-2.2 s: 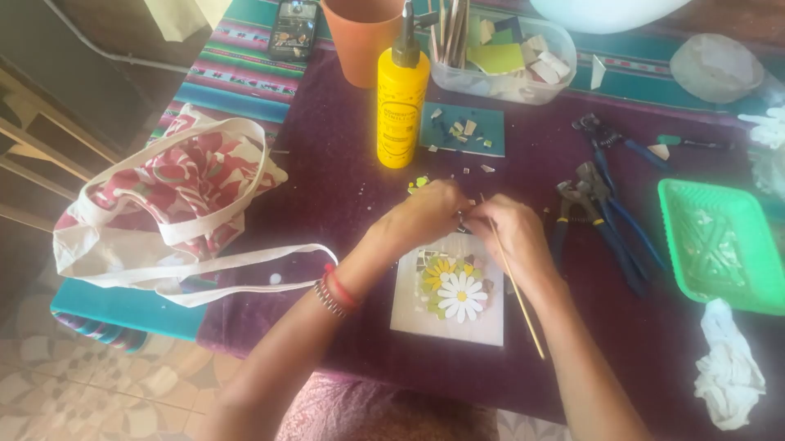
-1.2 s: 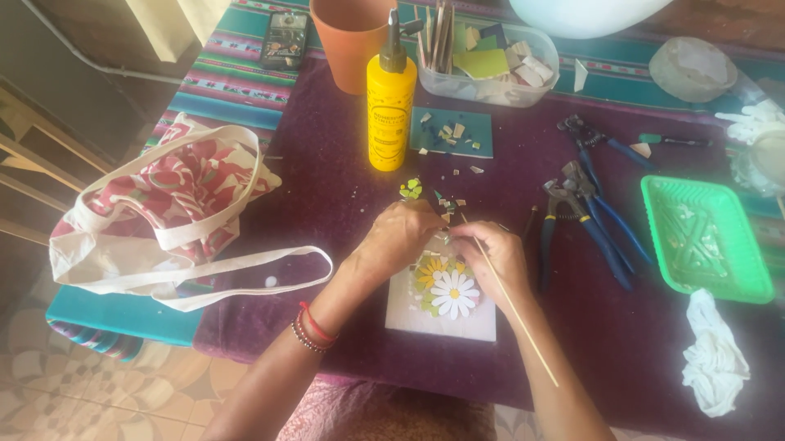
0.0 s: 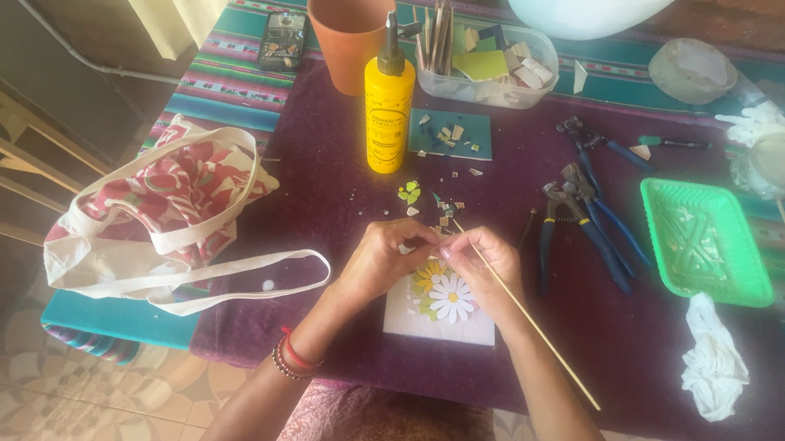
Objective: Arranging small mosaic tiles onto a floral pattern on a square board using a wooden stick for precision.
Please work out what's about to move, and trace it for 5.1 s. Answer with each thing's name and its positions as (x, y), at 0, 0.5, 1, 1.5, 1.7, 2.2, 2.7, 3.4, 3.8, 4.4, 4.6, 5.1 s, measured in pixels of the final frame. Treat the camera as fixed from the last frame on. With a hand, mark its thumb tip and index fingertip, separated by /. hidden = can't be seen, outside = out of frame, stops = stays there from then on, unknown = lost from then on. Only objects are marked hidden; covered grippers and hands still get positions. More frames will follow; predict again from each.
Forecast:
long wooden stick: (526, 314) (518, 318) (512, 319) (509, 322) (545, 337) (537, 288) (532, 290) (536, 296) (532, 297) (533, 296) (533, 301) (529, 302)
small cream mosaic tile: (442, 249) (439, 254) (409, 278) (410, 279) hidden hidden hidden hidden hidden hidden hidden hidden
left hand: (434, 252)/(441, 241) (431, 256)/(437, 252) (403, 282)/(404, 281) (405, 283)/(406, 283) (390, 272)/(398, 266) (394, 286)/(403, 266) (395, 285)/(401, 270) (398, 288)/(400, 274) (388, 283)/(400, 274) stops
right hand: (439, 254)/(449, 250) (446, 256)/(449, 254) (446, 252)/(450, 249) (446, 253)/(446, 247) (472, 258)/(452, 238) (429, 287)/(445, 285) (428, 287)/(442, 287) stops

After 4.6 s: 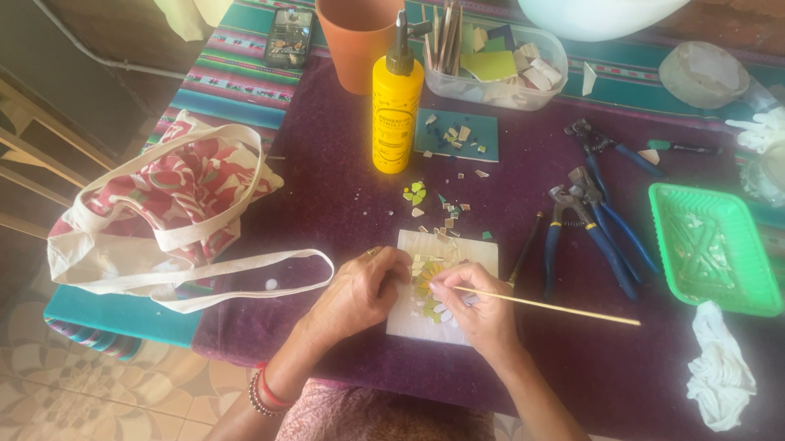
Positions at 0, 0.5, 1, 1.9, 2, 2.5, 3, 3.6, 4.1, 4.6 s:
long wooden stick: (540, 305) (535, 306) (533, 307) (532, 310) (531, 309) (578, 325) (571, 318) (564, 318) stops
left hand: (389, 285)/(405, 276) (389, 284)/(404, 276) (389, 283)/(404, 276) (389, 284)/(405, 276) (388, 284)/(404, 277) (387, 249)/(411, 242) (434, 205)/(446, 203) (444, 200)/(443, 205) (434, 208)/(439, 206) (436, 216)/(439, 224)
right hand: (433, 285)/(446, 288) (431, 286)/(443, 288) (431, 290)/(438, 294) (431, 289)/(441, 292) (432, 290)/(440, 292) (467, 269)/(473, 272) (475, 267)/(482, 266) (469, 269)/(475, 269) stops

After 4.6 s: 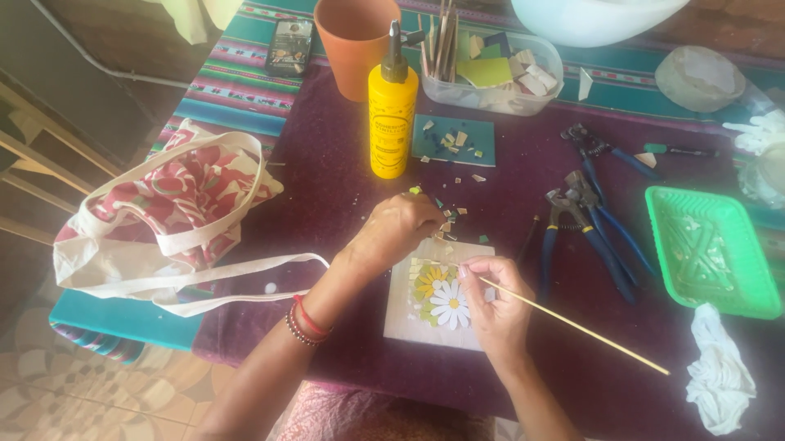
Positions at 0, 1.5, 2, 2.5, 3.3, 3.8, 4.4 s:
long wooden stick: (557, 317) (482, 97) (485, 84) (498, 82) (505, 159) (565, 338) (556, 332)
left hand: (434, 220)/(437, 228) (450, 182)/(447, 181) (447, 153)/(451, 154) (459, 115)/(466, 118) (430, 236)/(434, 226) (409, 322)/(415, 314) (407, 312)/(409, 311)
right hand: (465, 271)/(472, 272) (468, 160)/(467, 156) (465, 136)/(464, 129) (466, 125)/(469, 117) (452, 236)/(453, 220) (456, 303)/(455, 287) (453, 300)/(449, 291)

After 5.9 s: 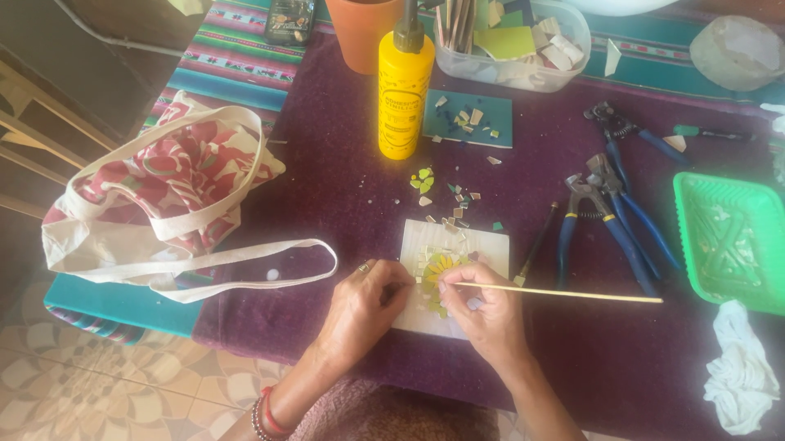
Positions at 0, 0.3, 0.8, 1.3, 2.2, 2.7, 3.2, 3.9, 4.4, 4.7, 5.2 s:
long wooden stick: (548, 292) (547, 294) (544, 298) (549, 303) (543, 305) (555, 316) (514, 252) (510, 252) (519, 269) (520, 307) (550, 334)
small cream mosaic tile: hidden hidden hidden hidden hidden hidden hidden hidden hidden (438, 230) (416, 284)
left hand: (404, 293)/(405, 284) (401, 285)/(402, 284) (403, 286)/(404, 284) (400, 287)/(402, 285) (404, 288)/(405, 290) (409, 209)/(422, 207) (451, 189)/(457, 197) (454, 194)/(453, 194) (439, 207)/(442, 216) (425, 238)/(435, 234) (409, 292)/(408, 287)
right hand: (444, 284)/(447, 282) (442, 286)/(442, 286) (442, 286)/(443, 286) (443, 289)/(441, 294) (439, 290)/(438, 295) (491, 233)/(475, 220) (476, 209)/(474, 197) (473, 208)/(471, 199) (476, 210)/(472, 200) (457, 244)/(452, 237) (469, 264)/(449, 236)

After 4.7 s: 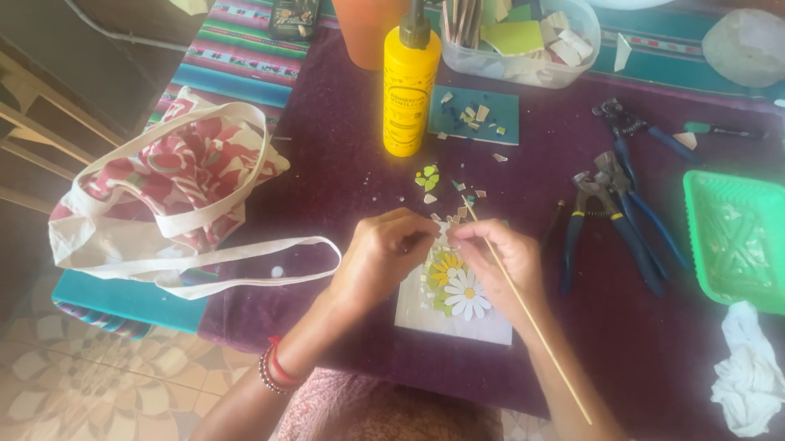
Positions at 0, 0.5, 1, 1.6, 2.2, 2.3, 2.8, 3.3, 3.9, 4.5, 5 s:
long wooden stick: (524, 306) (553, 335) (578, 329) (574, 277) (545, 280) (544, 280) (555, 285) (545, 292) (541, 297) (569, 270) (505, 242)
small cream mosaic tile: (442, 229) (419, 282) (420, 289) stops
left hand: (428, 236)/(438, 233) (412, 291)/(411, 286) (410, 296)/(408, 302) (400, 296)/(409, 295) (407, 296)/(416, 291) (407, 296)/(416, 290) (406, 295)/(412, 290) (408, 298)/(416, 291) (408, 297)/(416, 291) (406, 255)/(414, 251) (404, 254)/(414, 248)
right hand: (460, 243)/(455, 235) (472, 263)/(453, 235) (472, 262)/(452, 255) (464, 274)/(450, 294) (450, 277)/(441, 299) (449, 278)/(440, 298) (451, 278)/(442, 298) (445, 279)/(444, 301) (439, 282)/(449, 303) (523, 194)/(502, 186) (479, 203)/(474, 199)

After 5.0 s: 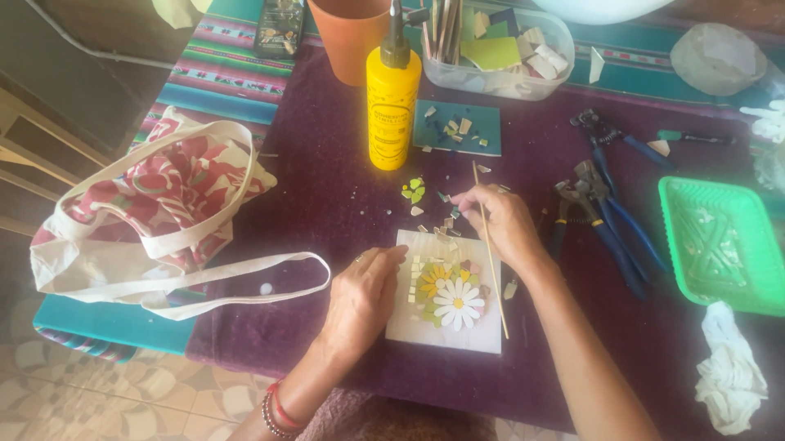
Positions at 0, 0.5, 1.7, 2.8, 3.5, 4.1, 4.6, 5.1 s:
long wooden stick: (491, 250) (487, 249) (467, 322) (468, 343) (462, 352) (505, 349) (547, 347) (539, 350)
small cream mosaic tile: hidden hidden (414, 272) (410, 289) (410, 306) stops
left hand: (391, 266)/(401, 259) (389, 265)/(399, 256) (409, 283)/(412, 274) (407, 301)/(405, 275) (372, 313)/(386, 296) (372, 320)/(389, 290) stops
right hand: (464, 213)/(458, 209) (463, 219)/(464, 213) (418, 281)/(432, 288) (420, 301)/(433, 309) (417, 311)/(432, 317) (457, 285)/(443, 252) (437, 320)/(441, 325) (432, 323)/(439, 330)

